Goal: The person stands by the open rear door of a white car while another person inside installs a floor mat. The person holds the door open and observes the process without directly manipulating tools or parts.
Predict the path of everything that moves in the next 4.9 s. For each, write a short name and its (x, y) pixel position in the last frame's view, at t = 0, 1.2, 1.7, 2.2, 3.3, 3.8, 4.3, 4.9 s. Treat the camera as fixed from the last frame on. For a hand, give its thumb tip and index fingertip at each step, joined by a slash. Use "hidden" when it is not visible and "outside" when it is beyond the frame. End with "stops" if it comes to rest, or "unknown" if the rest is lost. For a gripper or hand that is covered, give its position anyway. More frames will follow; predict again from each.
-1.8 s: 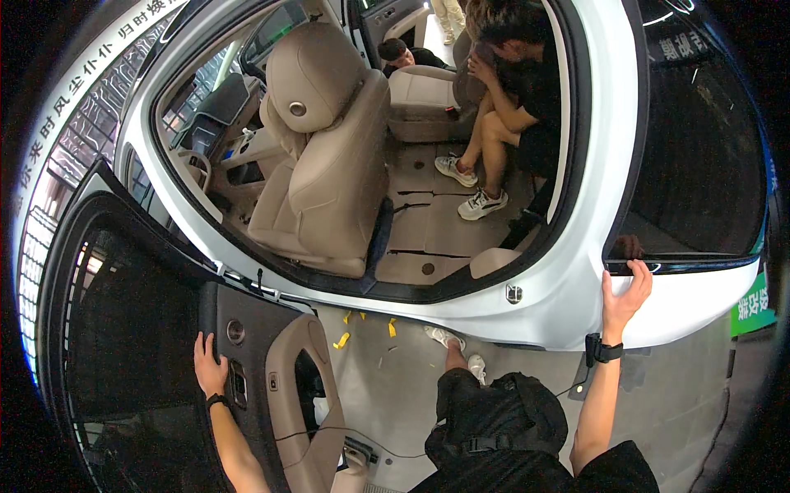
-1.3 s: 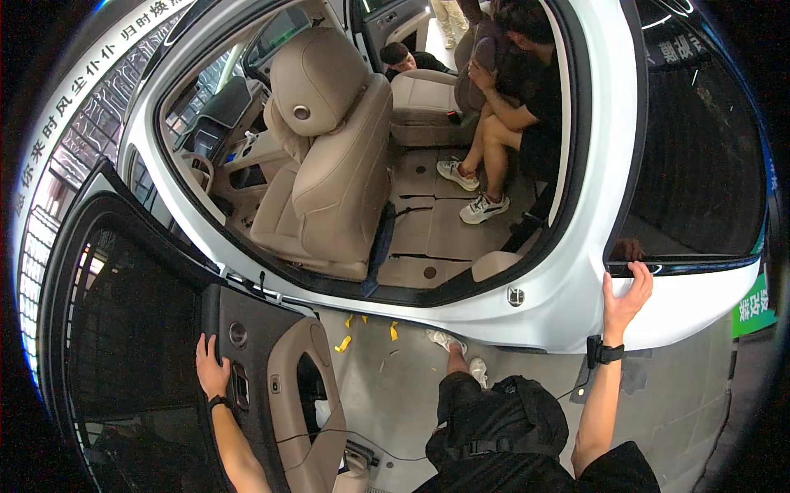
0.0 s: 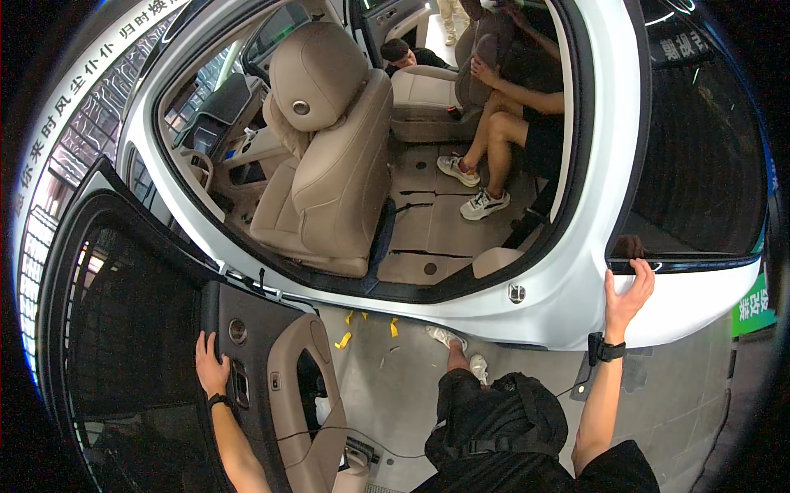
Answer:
right hand: (612, 271)/(634, 260) (609, 272)/(633, 262) (611, 275)/(634, 264) (610, 278)/(634, 266) (626, 297)/(624, 287) (634, 290)/(633, 281) (635, 290)/(634, 282) (624, 293)/(621, 290)

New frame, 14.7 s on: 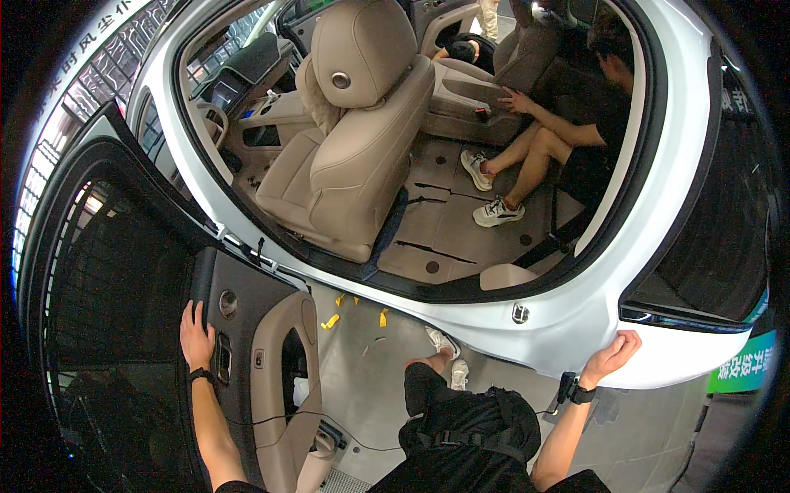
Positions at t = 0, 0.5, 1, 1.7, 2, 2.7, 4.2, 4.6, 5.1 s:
right hand: (622, 337)/(619, 334) (622, 337)/(619, 334) (621, 337)/(620, 333) (619, 329)/(633, 313) stops

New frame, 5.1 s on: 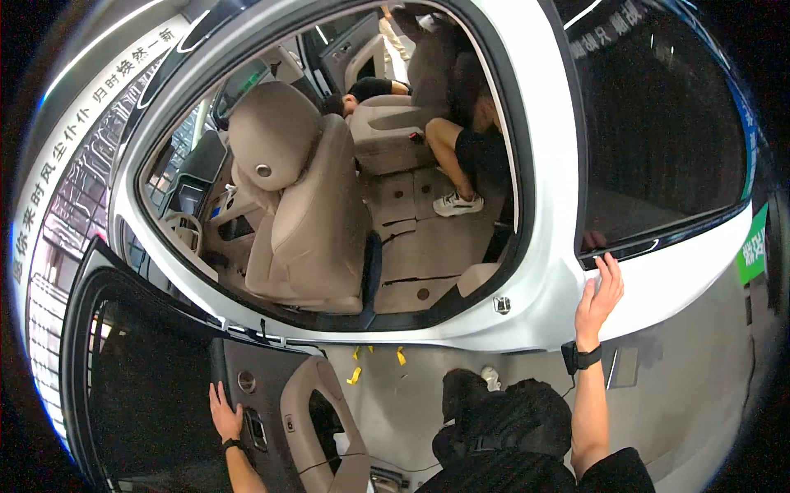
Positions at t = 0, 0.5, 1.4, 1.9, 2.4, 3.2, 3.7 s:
right hand: (595, 282)/(601, 260) (673, 261)/(685, 252) (662, 270)/(675, 266) stops

